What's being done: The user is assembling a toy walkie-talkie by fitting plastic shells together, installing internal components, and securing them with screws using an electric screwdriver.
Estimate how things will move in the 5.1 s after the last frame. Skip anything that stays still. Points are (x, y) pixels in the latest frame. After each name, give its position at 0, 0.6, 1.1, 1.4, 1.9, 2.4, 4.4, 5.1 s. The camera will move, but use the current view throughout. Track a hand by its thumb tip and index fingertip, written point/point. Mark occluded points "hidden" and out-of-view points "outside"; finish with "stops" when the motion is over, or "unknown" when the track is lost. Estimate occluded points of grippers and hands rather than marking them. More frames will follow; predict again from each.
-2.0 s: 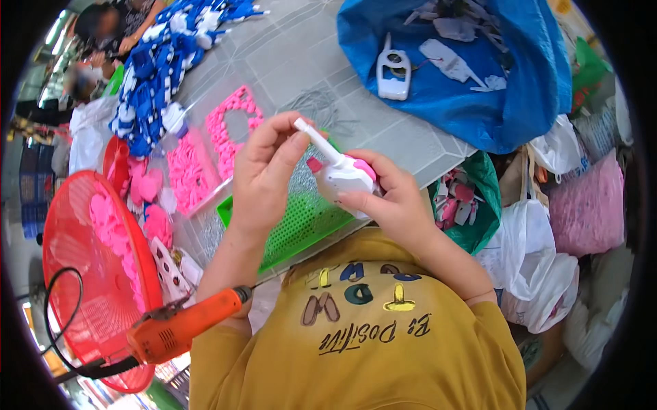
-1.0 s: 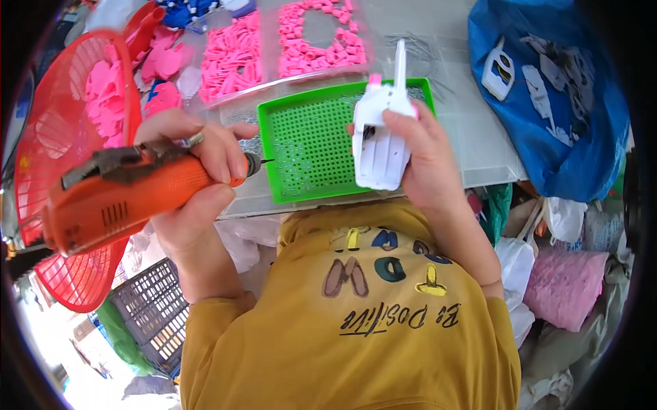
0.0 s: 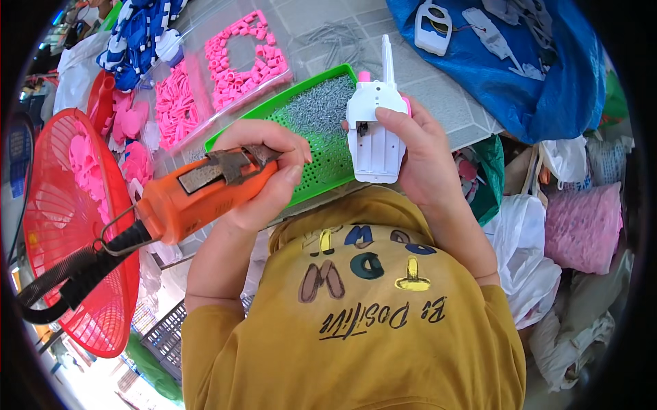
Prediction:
white and pink toy walkie-talkie: (377, 127) (369, 134) (369, 136) (371, 141) (383, 112) (378, 111) (374, 113) (376, 105)
orange electric screwdriver: (207, 192) (150, 176) (172, 129) (188, 121) (208, 199) (206, 207) (182, 209) (204, 180)
left hand: (296, 172)/(282, 144) (267, 147)/(249, 53) (332, 99)/(314, 39) (373, 109)/(357, 60) (309, 182)/(297, 154) (305, 186)/(288, 159) (295, 175)/(272, 145) (393, 158)/(374, 113)
right hand: (383, 110)/(368, 95) (366, 119)/(357, 99) (363, 122)/(355, 102) (364, 122)/(355, 101) (397, 95)/(382, 78) (391, 97)/(377, 80) (388, 98)/(375, 79) (389, 95)/(371, 77)

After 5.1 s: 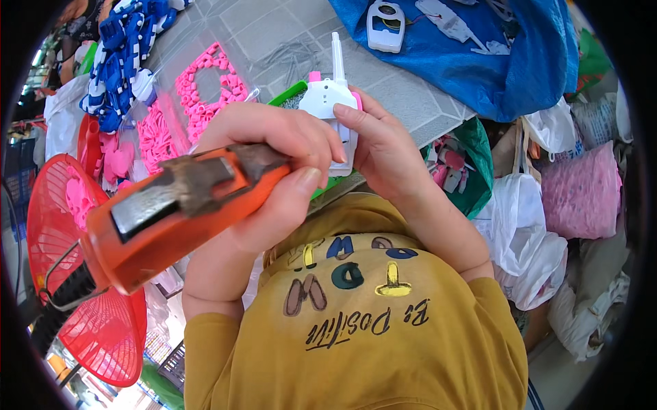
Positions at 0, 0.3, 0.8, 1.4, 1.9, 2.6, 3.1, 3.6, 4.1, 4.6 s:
white and pink toy walkie-talkie: (332, 115) (336, 93) (363, 103) (392, 109) (401, 100) (416, 97) (371, 114) (360, 109) (355, 116) (381, 132)
orange electric screwdriver: (185, 210) (226, 212) (160, 317) stops
left hand: (322, 170)/(294, 132) (351, 163)/(332, 138) (101, 349)/(235, 310) (296, 193)/(329, 154) (363, 134)/(362, 100) (372, 136)/(377, 94) (351, 112)/(349, 83) (350, 112)/(353, 93) (348, 124)/(343, 104) (179, 55)/(178, 47)
right hand: (341, 104)/(325, 88) (338, 104)/(325, 88) (407, 76)/(350, 66) (440, 87)/(371, 67) (435, 101)/(404, 64) (399, 125)/(423, 59) (368, 139)/(384, 94) (362, 117)/(364, 93) (362, 121)/(357, 103) (388, 129)/(380, 116)

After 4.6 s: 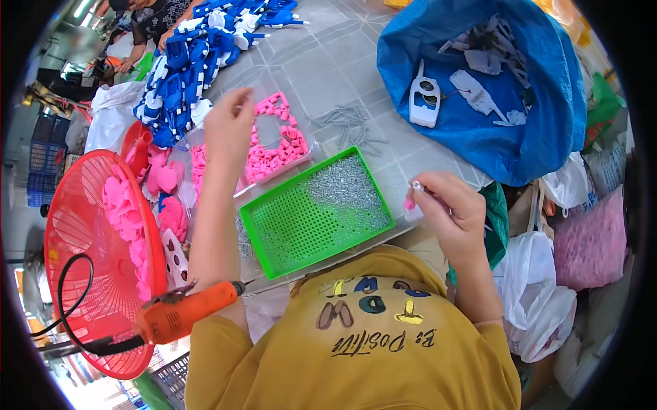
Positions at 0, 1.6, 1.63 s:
left hand: (250, 102)/(248, 93) (389, 191)/(396, 178) (389, 194)/(395, 180)
right hand: (419, 197)/(414, 186) (404, 204)/(405, 192) (403, 204)/(405, 192)

